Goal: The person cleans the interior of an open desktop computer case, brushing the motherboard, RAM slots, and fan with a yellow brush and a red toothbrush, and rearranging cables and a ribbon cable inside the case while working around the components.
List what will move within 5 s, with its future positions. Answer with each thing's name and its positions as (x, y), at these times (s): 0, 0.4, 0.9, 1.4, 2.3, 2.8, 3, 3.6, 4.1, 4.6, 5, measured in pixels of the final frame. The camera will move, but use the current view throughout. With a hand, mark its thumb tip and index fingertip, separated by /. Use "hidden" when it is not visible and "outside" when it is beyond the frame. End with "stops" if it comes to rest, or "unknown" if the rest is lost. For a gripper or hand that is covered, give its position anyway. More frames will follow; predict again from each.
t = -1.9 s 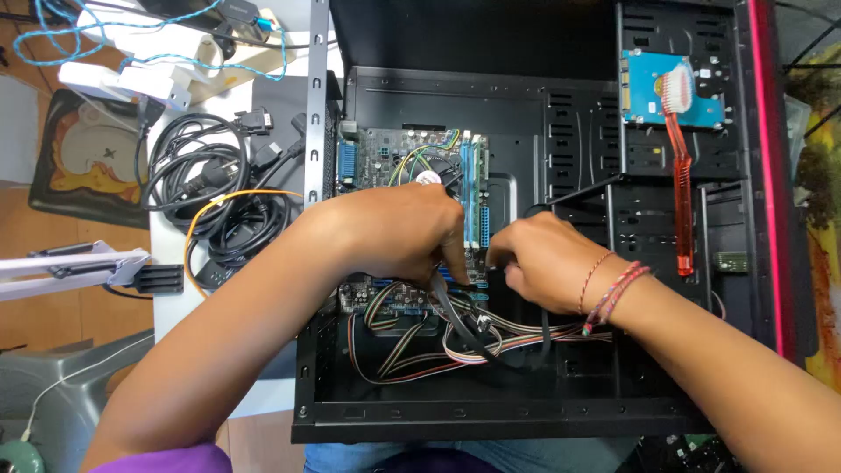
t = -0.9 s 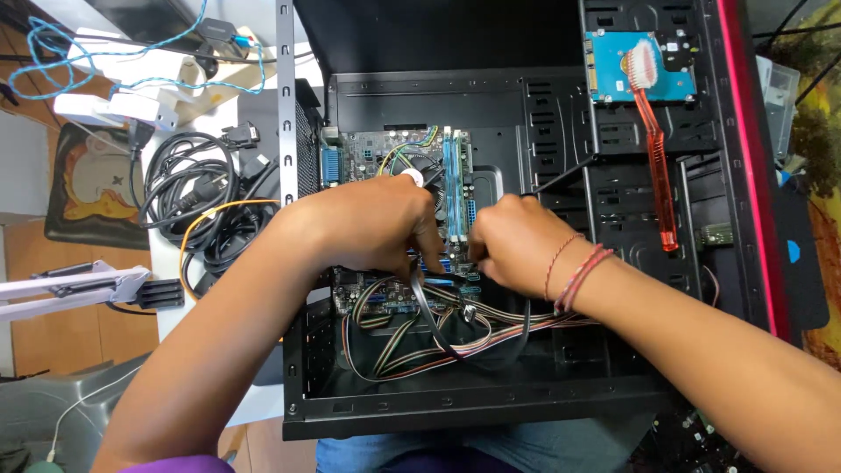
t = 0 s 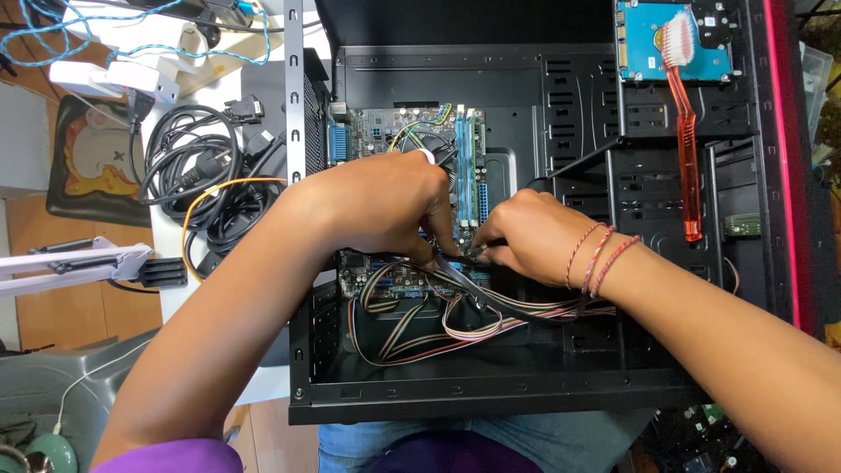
black SATA cable: (528, 317) (534, 312) (532, 344) (529, 354) (506, 356) (555, 325) (590, 264) (577, 241) (467, 316) stops
left hand: (426, 266)/(456, 251) (427, 266)/(459, 252) (425, 269)/(462, 244) (426, 266)/(464, 244) (418, 261)/(453, 235) (465, 266)/(478, 232) (497, 213)/(499, 182) (465, 177)/(514, 168) (406, 244)/(470, 192) (406, 265)/(436, 216) (283, 279)/(296, 260)
right hand: (484, 257)/(474, 246) (494, 257)/(484, 238) (504, 252)/(508, 249) (499, 252)/(496, 249) (478, 251)/(474, 252) (528, 210)/(542, 196) (563, 155)/(559, 129) (539, 151)/(541, 122) (502, 199)/(492, 174) (488, 212)/(475, 180) (408, 267)/(422, 248)

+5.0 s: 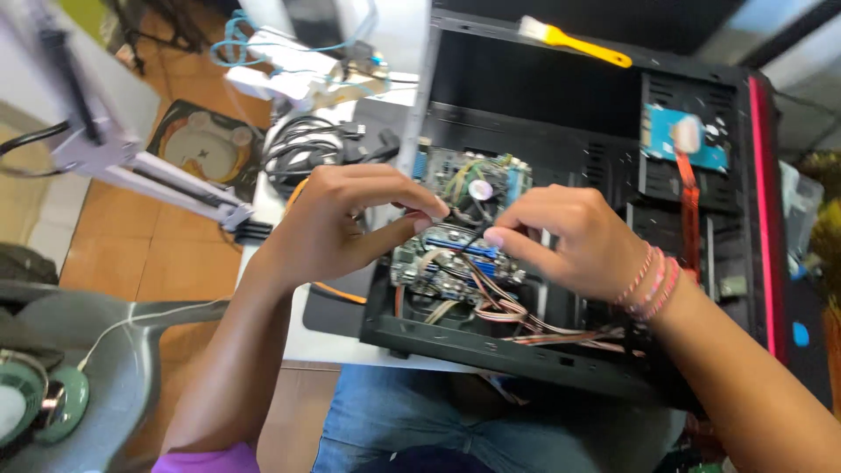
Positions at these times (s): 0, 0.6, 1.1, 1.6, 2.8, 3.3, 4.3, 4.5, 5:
red toothbrush: (690, 193) (690, 193) (690, 193) (690, 193) (683, 189) (677, 180) (677, 155) (677, 144) (689, 164)
orange SATA cable: (294, 194) (296, 192) (297, 195) (403, 238) (494, 275) stops
left hand: (422, 223)/(438, 210) (298, 235)/(286, 216) (250, 208)/(252, 181) (256, 212)/(287, 240) (600, 125)/(602, 119) (603, 164)/(606, 161) (606, 167)/(606, 160) (603, 168)/(600, 163) (606, 160)/(598, 157)
right hand: (492, 243)/(499, 237) (319, 209)/(326, 205) (291, 167)/(289, 159) (398, 223)/(409, 214) (671, 132)/(693, 148) (675, 169)/(690, 169) (627, 154)/(637, 139) (652, 136)/(648, 127) (649, 155)/(648, 158)

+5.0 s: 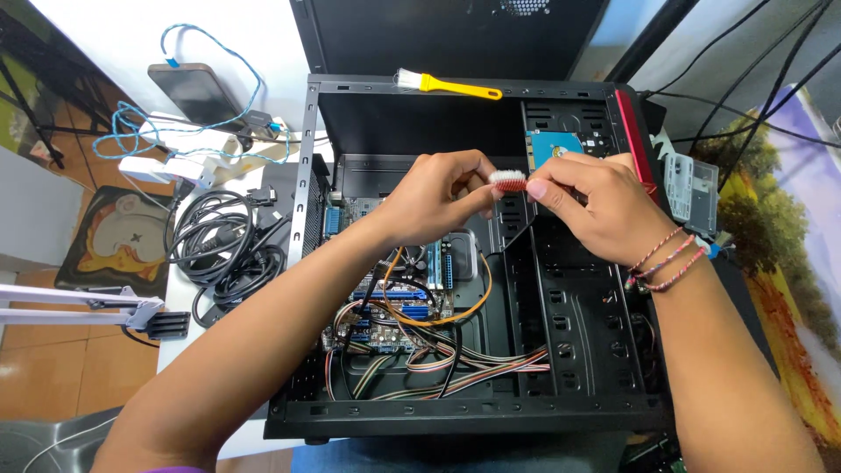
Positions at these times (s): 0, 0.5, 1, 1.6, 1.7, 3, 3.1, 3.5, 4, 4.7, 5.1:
left hand: (497, 196)/(492, 192) (503, 199)/(497, 199) (504, 204)/(499, 204) (494, 203)/(496, 202) (487, 202)/(493, 198) (489, 204)/(492, 202) (489, 209)/(495, 209) (487, 207)/(491, 204) (486, 208)/(491, 206) (490, 208)/(494, 205) (493, 209)/(490, 212)
right hand: (531, 187)/(534, 188) (527, 195)/(545, 196) (525, 203)/(540, 203) (527, 199)/(543, 199) (540, 185)/(558, 189) (534, 191)/(552, 193) (518, 209)/(538, 207) (538, 193)/(551, 191) (530, 203)/(546, 196) (517, 230)/(540, 211) (530, 217)/(550, 203)

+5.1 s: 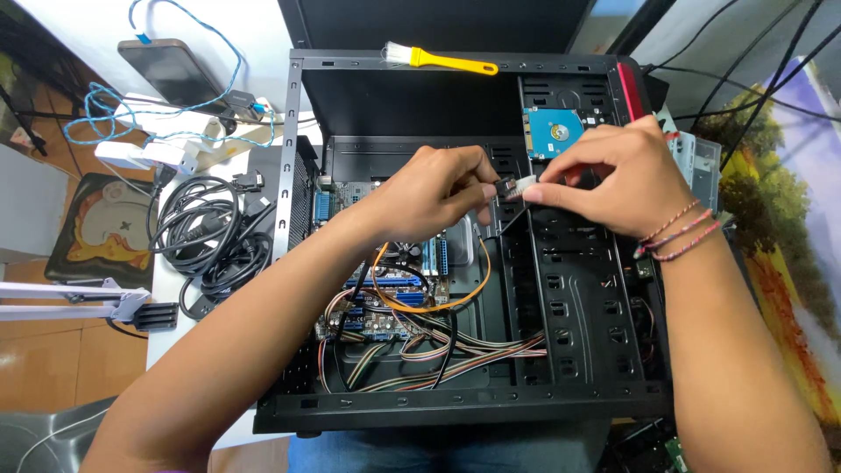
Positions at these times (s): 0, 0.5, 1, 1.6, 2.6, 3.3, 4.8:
red toothbrush: (587, 167) (571, 171) (574, 168) (587, 169) (582, 167) (572, 170) (573, 166)
right hand: (531, 197)/(553, 182) (522, 184)/(542, 180) (523, 175)/(544, 176) (532, 168)/(560, 179) (527, 190)/(556, 180) (520, 202)/(548, 187) (528, 193)/(549, 177)

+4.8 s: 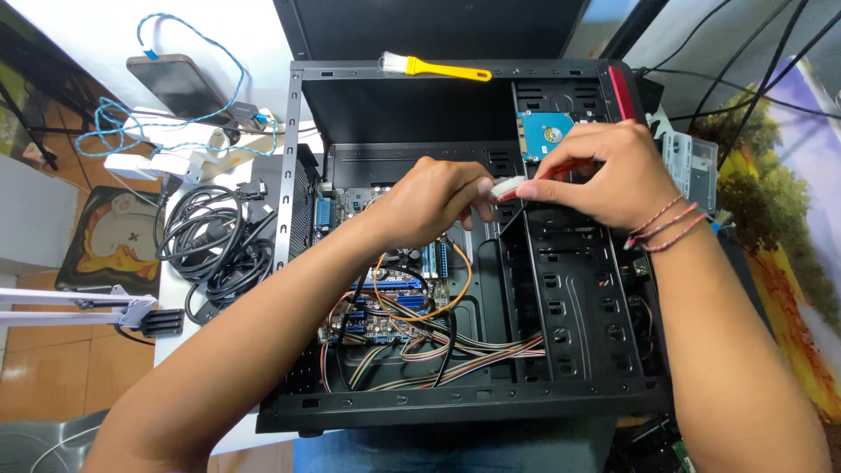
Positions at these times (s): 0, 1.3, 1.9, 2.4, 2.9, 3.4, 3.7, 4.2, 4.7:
red toothbrush: (565, 167) (564, 167) (565, 167) (565, 167) (571, 164) (573, 165) (572, 168) (574, 164) (593, 150)
left hand: (487, 180)/(488, 201) (489, 184)/(488, 214) (490, 180)/(482, 212) stops
right hand: (523, 194)/(543, 178) (520, 178)/(543, 174) (514, 199)/(540, 183) (513, 205)/(543, 186) (521, 204)/(551, 182) (519, 203)/(550, 181) (523, 205)/(553, 183) (525, 201)/(553, 176) (530, 183)/(567, 166)

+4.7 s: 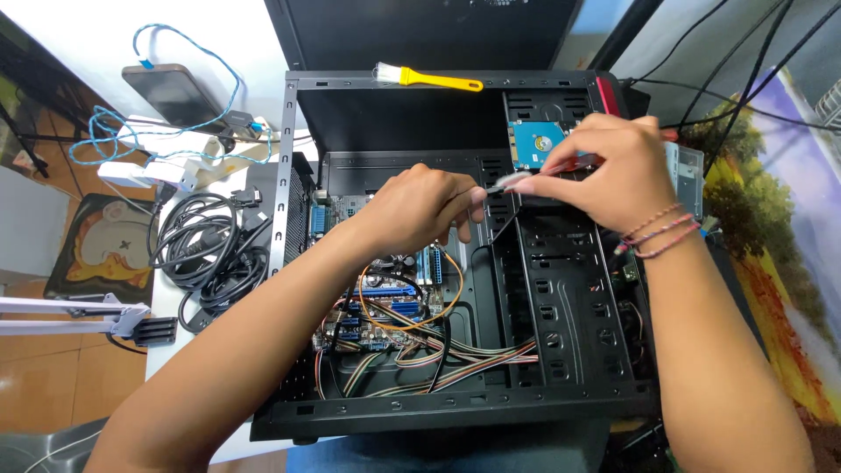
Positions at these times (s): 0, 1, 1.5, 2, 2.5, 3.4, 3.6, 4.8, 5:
red toothbrush: (581, 160) (561, 178) (570, 177) (564, 178) (561, 178) (553, 179) (566, 168) (561, 169) (553, 178)
left hand: (481, 188)/(470, 222) (486, 200)/(481, 186) (480, 205)/(483, 186) (478, 205)/(482, 188) (475, 206)/(480, 190) (477, 204)/(483, 189) (477, 205)/(491, 167) (481, 204)/(490, 131) (479, 203)/(492, 137)
right hand: (521, 192)/(556, 176) (532, 181)/(526, 195) (530, 182)/(534, 180) (522, 189)/(528, 183) (522, 189)/(529, 179) (510, 201)/(519, 189) (516, 190)/(533, 179) (518, 200)/(533, 181) (513, 210)/(522, 191)

